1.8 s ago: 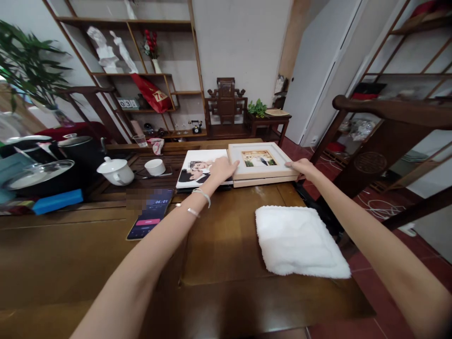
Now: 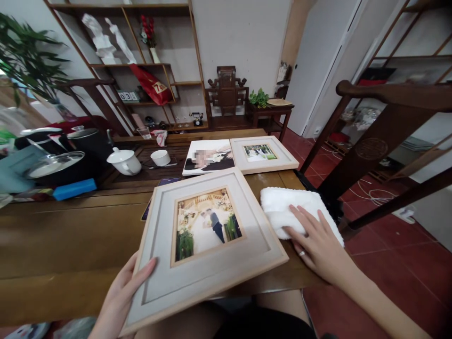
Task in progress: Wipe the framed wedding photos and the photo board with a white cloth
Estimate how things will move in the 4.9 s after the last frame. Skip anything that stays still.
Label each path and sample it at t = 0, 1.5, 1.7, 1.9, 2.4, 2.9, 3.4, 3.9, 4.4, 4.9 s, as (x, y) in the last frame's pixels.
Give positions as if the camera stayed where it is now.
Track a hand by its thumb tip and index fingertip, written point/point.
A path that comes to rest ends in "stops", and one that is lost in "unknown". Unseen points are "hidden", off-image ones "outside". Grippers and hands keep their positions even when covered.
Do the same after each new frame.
light wooden framed wedding photo with golden backdrop: (206, 226) (245, 212) (245, 212) (245, 213) stops
white folded cloth: (297, 214) (282, 194) (279, 193) (279, 192) (277, 192) (268, 184) (269, 186) (270, 168) (264, 180) (271, 200)
left hand: (165, 255)/(161, 243) (208, 216)/(218, 201) (208, 217)/(218, 202) (210, 218)/(218, 201) (211, 219)/(217, 201) (210, 218)/(217, 201) stops
right hand: (297, 243)/(284, 231) (290, 209)/(283, 209) (285, 205)/(278, 206) (284, 207)/(277, 207) (284, 208)/(278, 211) (274, 194)/(264, 195) (268, 200)/(258, 196) (268, 178)/(258, 174) (261, 191)/(254, 188) (268, 219)/(255, 214)

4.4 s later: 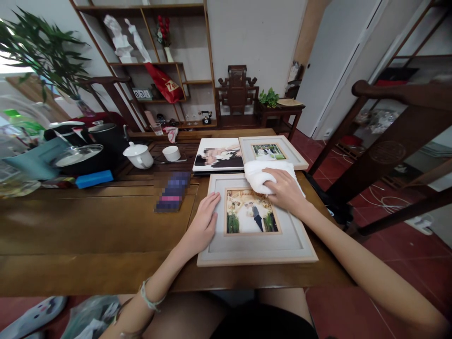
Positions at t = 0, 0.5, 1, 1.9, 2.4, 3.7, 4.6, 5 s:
white folded cloth: (272, 179) (278, 200) (275, 193) (277, 193) (279, 236) (271, 196) (265, 234) (271, 210)
right hand: (270, 190)/(262, 186) (276, 216)/(263, 212) (272, 208)/(258, 198) (269, 208)/(257, 197) (276, 262)/(251, 250) (261, 214)/(249, 204) (260, 267)/(242, 258) (258, 231)/(245, 221)

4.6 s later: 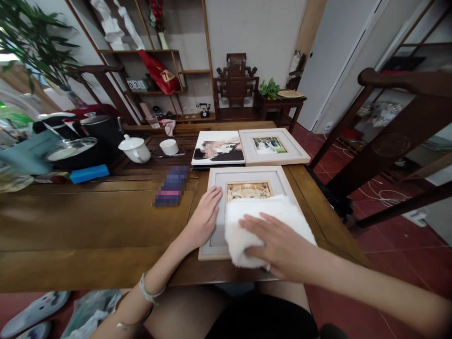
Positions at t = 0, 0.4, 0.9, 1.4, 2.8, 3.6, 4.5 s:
white folded cloth: (267, 228) (273, 204) (256, 243) (288, 223) (260, 176) (287, 181) (274, 180)
right hand: (262, 261)/(244, 252) (260, 226)/(246, 216) (226, 277)/(225, 260) (282, 252)/(265, 244) (252, 191)/(238, 183) (291, 199)/(274, 197) (271, 197)/(256, 192)

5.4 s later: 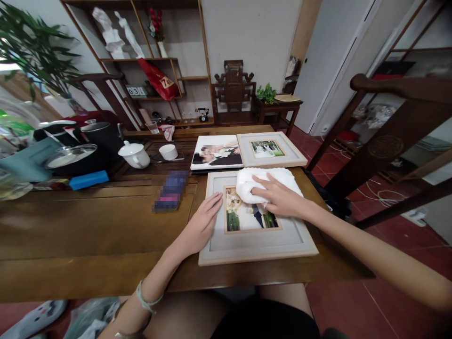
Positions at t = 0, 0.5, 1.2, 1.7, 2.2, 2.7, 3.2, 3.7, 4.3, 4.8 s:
white folded cloth: (268, 186) (270, 227) (268, 208) (269, 199) (269, 206) (267, 226) (261, 210) (249, 239) (252, 207) (261, 190)
right hand: (267, 203)/(251, 198) (274, 251)/(252, 244) (275, 231)/(254, 229) (268, 217)/(253, 212) (270, 227)/(249, 224) (253, 257)/(241, 244) (242, 234)/(236, 225) (220, 262)/(217, 257) (242, 231)/(231, 228) (256, 208)/(242, 203)

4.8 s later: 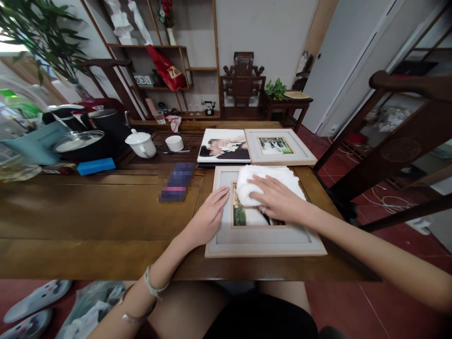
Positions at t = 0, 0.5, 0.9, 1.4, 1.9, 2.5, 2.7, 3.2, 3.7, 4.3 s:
white folded cloth: (270, 186) (247, 177) (286, 179) (280, 201) (279, 189) (280, 192) (274, 174) (278, 230) (269, 182) (280, 219)
right hand: (263, 205)/(249, 198) (247, 191)/(234, 190) (288, 196)/(272, 195) (276, 221)/(260, 214) (272, 207)/(259, 203) (273, 210)/(262, 205) (269, 189)/(259, 186) (288, 253)/(270, 256) (272, 199)/(265, 200) (277, 235)/(264, 234)

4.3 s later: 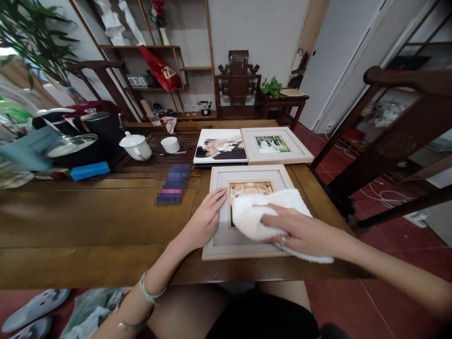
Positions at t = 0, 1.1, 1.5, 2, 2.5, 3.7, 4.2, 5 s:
white folded cloth: (277, 218) (270, 204) (264, 213) (254, 239) (262, 194) (269, 169) (245, 172) (275, 174)
right hand: (274, 235)/(262, 235) (257, 228)/(248, 225) (243, 234)/(237, 228) (225, 259)/(223, 254) (253, 214)/(243, 211) (263, 182)/(251, 176) (249, 186)/(233, 187) (272, 188)/(256, 186)

